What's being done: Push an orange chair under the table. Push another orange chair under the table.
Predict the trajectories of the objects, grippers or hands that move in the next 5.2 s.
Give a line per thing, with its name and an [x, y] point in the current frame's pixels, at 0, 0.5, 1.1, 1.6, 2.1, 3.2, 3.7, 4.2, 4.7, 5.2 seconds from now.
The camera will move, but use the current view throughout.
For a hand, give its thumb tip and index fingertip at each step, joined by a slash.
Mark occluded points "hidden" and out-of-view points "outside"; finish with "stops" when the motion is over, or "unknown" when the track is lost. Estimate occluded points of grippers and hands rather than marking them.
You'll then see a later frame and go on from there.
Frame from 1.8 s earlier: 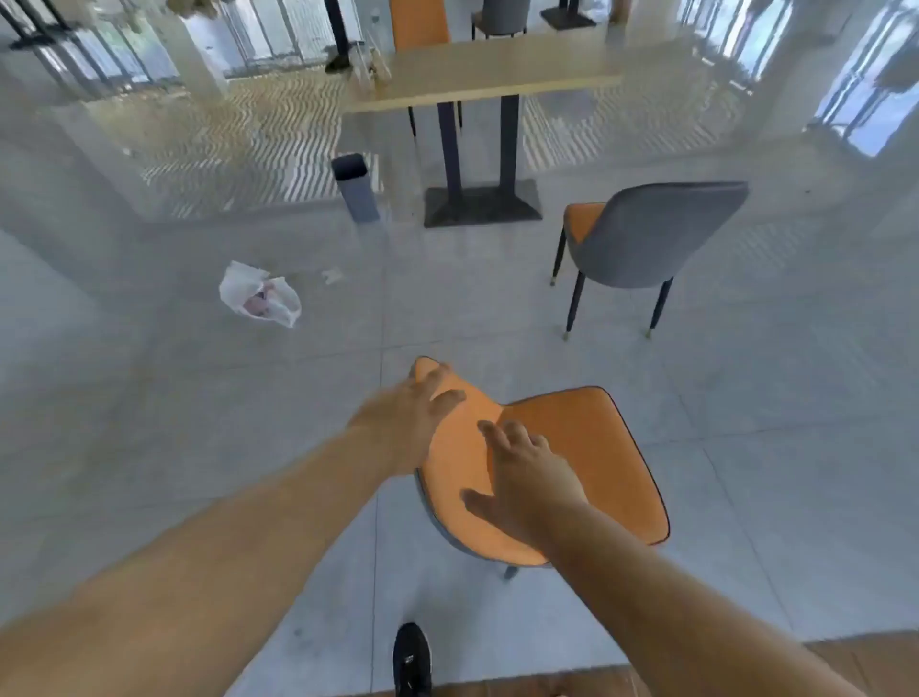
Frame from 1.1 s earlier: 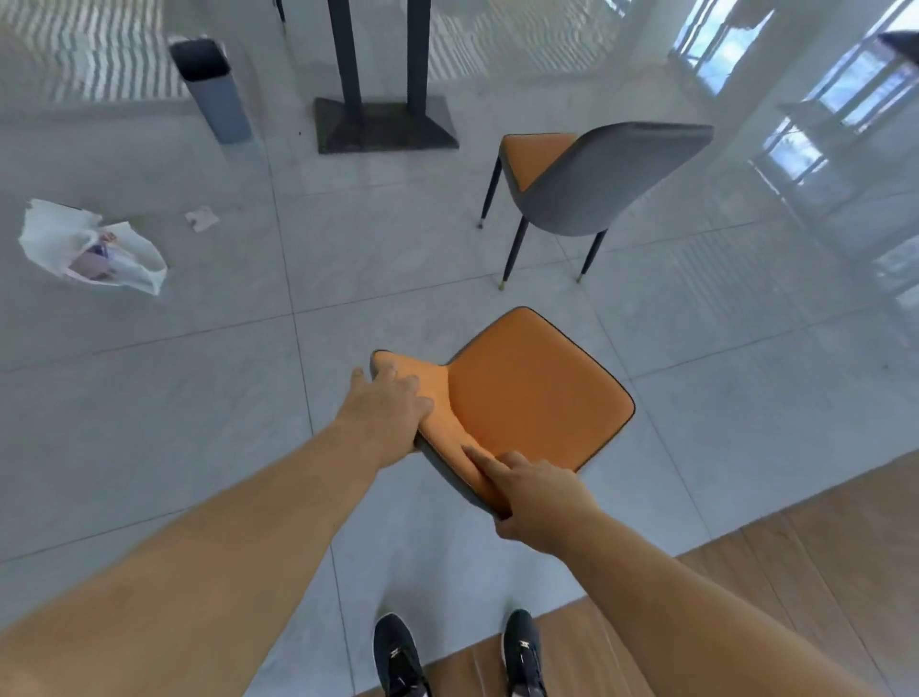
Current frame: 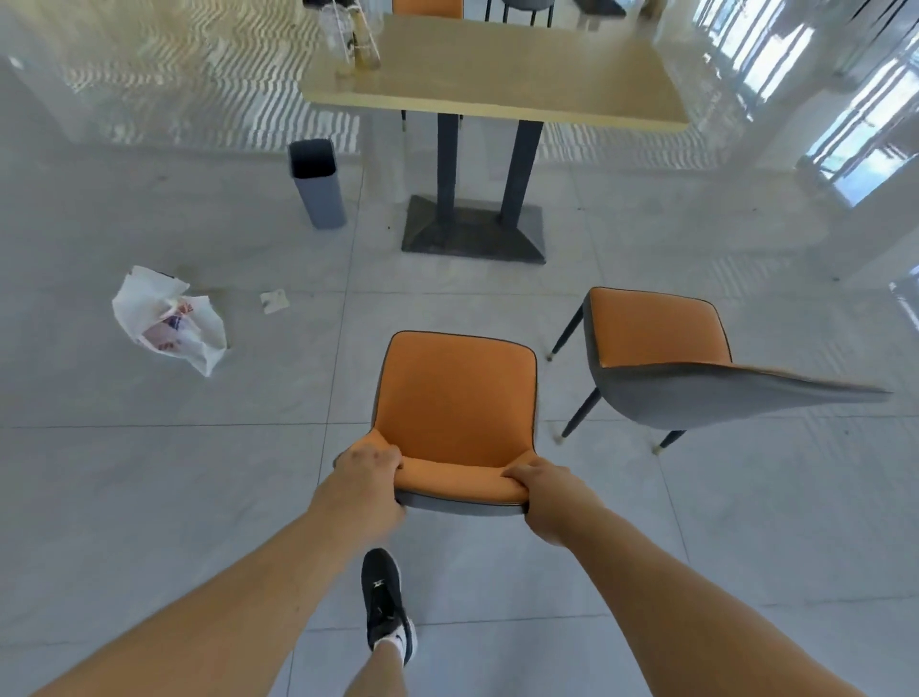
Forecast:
orange chair with grey back: [454, 420] [418, 298] [429, 209] [431, 201] [419, 212] [419, 212] [419, 212] [419, 212] [434, 182] [444, 152]
orange chair with grey back: [682, 359] [682, 359] [682, 359] [682, 359] [682, 359] [684, 360] [618, 269] [577, 183] [583, 149] [569, 135]
left hand: [401, 499]/[397, 472] [363, 306]/[375, 288] [390, 177]/[397, 166] [400, 161]/[393, 140] [518, 169]/[514, 137] [776, 389]/[775, 365] [653, 263]/[651, 254] [592, 181]/[590, 170] [513, 155]/[509, 143] [478, 157]/[481, 157]
right hand: [533, 499]/[501, 473] [485, 309]/[476, 298] [480, 177]/[474, 173] [479, 173]/[490, 148] [572, 197]/[593, 174] [844, 394]/[808, 372] [710, 274]/[683, 264] [643, 188]/[626, 184] [590, 168]/[586, 165] [558, 170]/[548, 173]

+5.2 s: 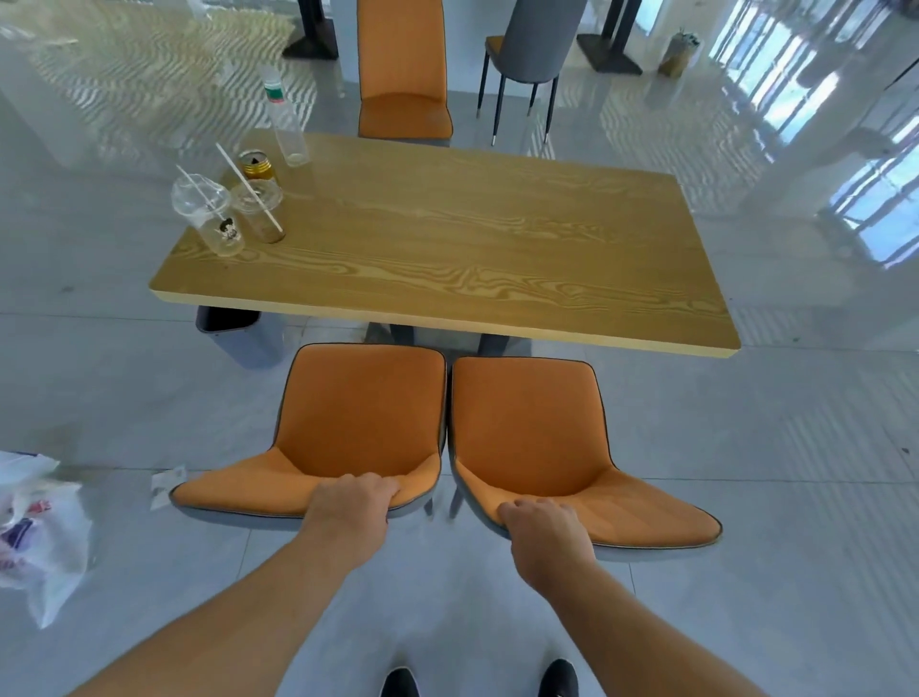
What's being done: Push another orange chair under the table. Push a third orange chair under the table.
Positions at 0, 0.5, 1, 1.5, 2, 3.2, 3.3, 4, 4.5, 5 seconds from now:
orange chair with grey back: [345, 434] [315, 507] stops
orange chair with grey back: [546, 453] [575, 438] stops
left hand: [379, 508]/[386, 501] [882, 234]/[835, 133] unknown
right hand: [523, 529]/[507, 524] outside unknown

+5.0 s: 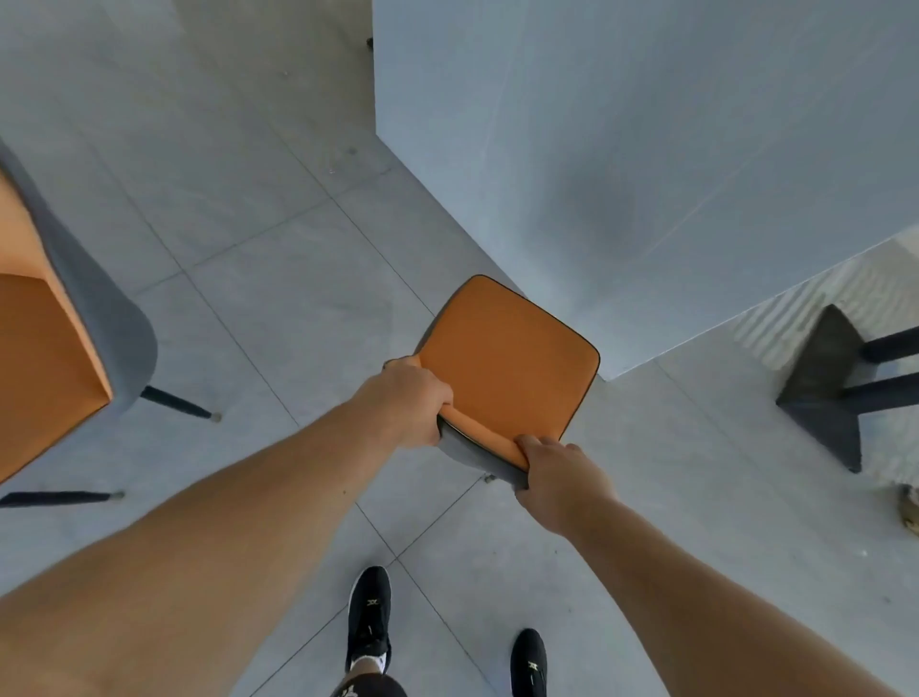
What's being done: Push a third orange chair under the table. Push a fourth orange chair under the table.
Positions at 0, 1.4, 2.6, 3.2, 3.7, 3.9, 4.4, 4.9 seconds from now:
orange chair with grey back: [500, 377] outside outside stops
orange chair with grey back: [60, 345] [60, 345] [60, 345] [60, 345] outside outside outside outside
left hand: [430, 430]/[444, 420] outside outside outside [8, 139]/outside outside outside outside
right hand: [514, 479]/[514, 455] outside outside outside outside outside outside outside

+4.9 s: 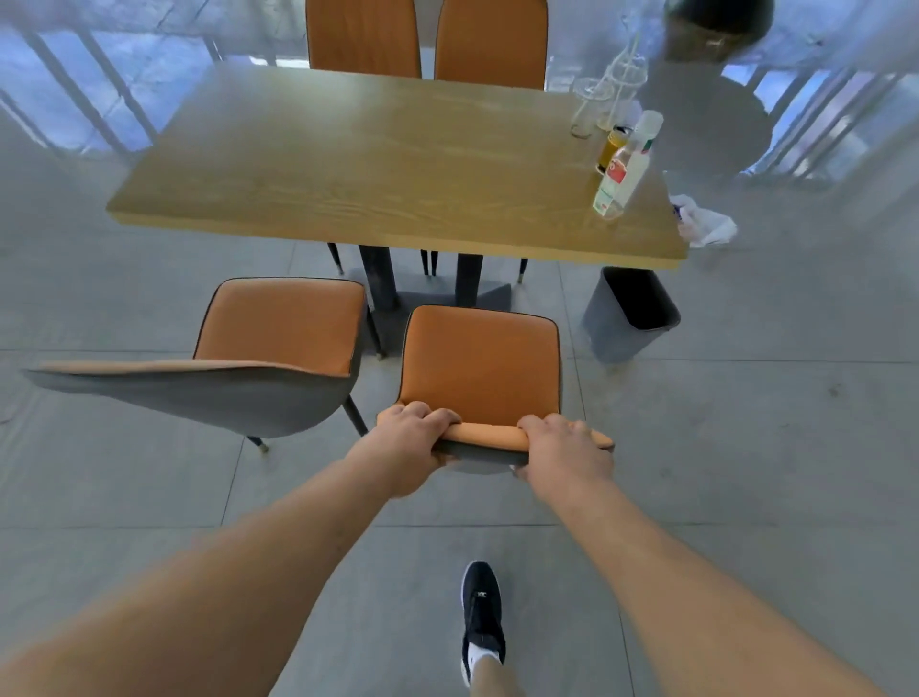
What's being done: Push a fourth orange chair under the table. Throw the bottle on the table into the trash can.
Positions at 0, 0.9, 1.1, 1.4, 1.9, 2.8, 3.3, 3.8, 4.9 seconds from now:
orange chair with grey back: [251, 362] [232, 334] [253, 341] [648, 117] stops
orange chair with grey back: [484, 388] [494, 365] [461, 370] [693, 136] stops
left hand: [455, 449]/[459, 415] [263, 358]/[266, 368] [283, 368]/[291, 373] [344, 287]/[335, 267] outside outside outside [880, 8]/outside [691, 147]/[664, 146]
right hand: [519, 461]/[522, 430] [441, 394]/[436, 390] [394, 411]/[392, 403] [379, 310]/[417, 295] outside outside outside outside [708, 132]/[671, 122]

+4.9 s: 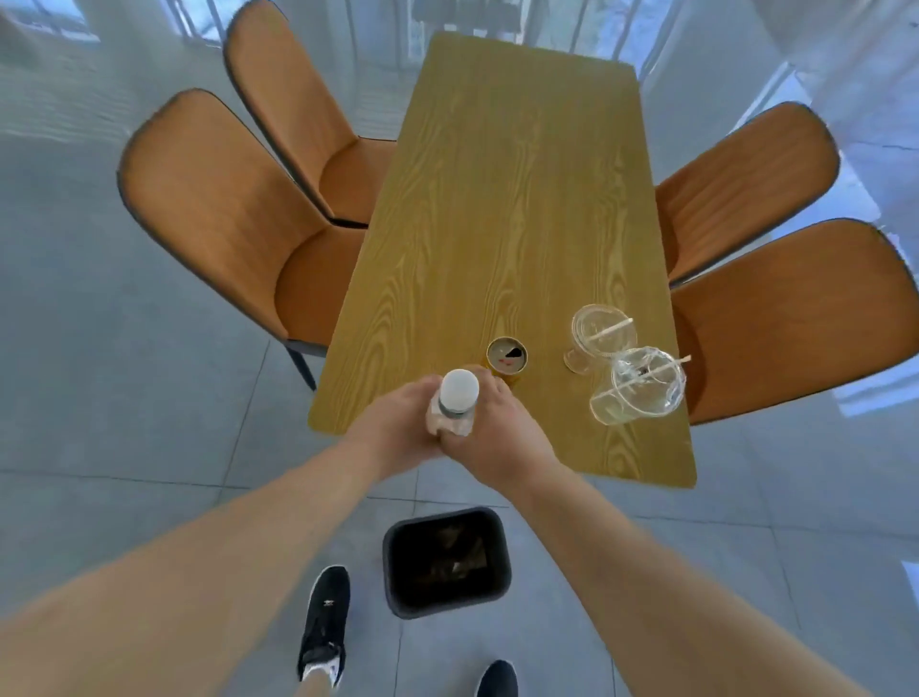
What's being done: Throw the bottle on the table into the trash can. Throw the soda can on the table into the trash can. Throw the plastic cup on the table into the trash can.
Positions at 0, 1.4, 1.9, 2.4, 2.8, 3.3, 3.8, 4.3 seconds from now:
gold soda can: [505, 359] [505, 359] [446, 514] hidden hidden hidden hidden hidden
clear plastic cup with crumpled lid and straw: [639, 387] [639, 387] [639, 387] [639, 387] [612, 404] [446, 539] [431, 512] hidden
clear plastic cup with flat lid and straw: [597, 338] [597, 338] [597, 338] [597, 338] [597, 338] [597, 338] [597, 338] [448, 520]
left hand: [454, 439]/[452, 390] [444, 375]/[413, 331] stops
right hand: [441, 430]/[459, 369] [485, 386]/[531, 350] [418, 524]/[442, 463] [590, 431]/[659, 436] [570, 412]/[624, 403] [453, 575]/[492, 500] [548, 326]/[613, 293] [418, 545]/[454, 463]

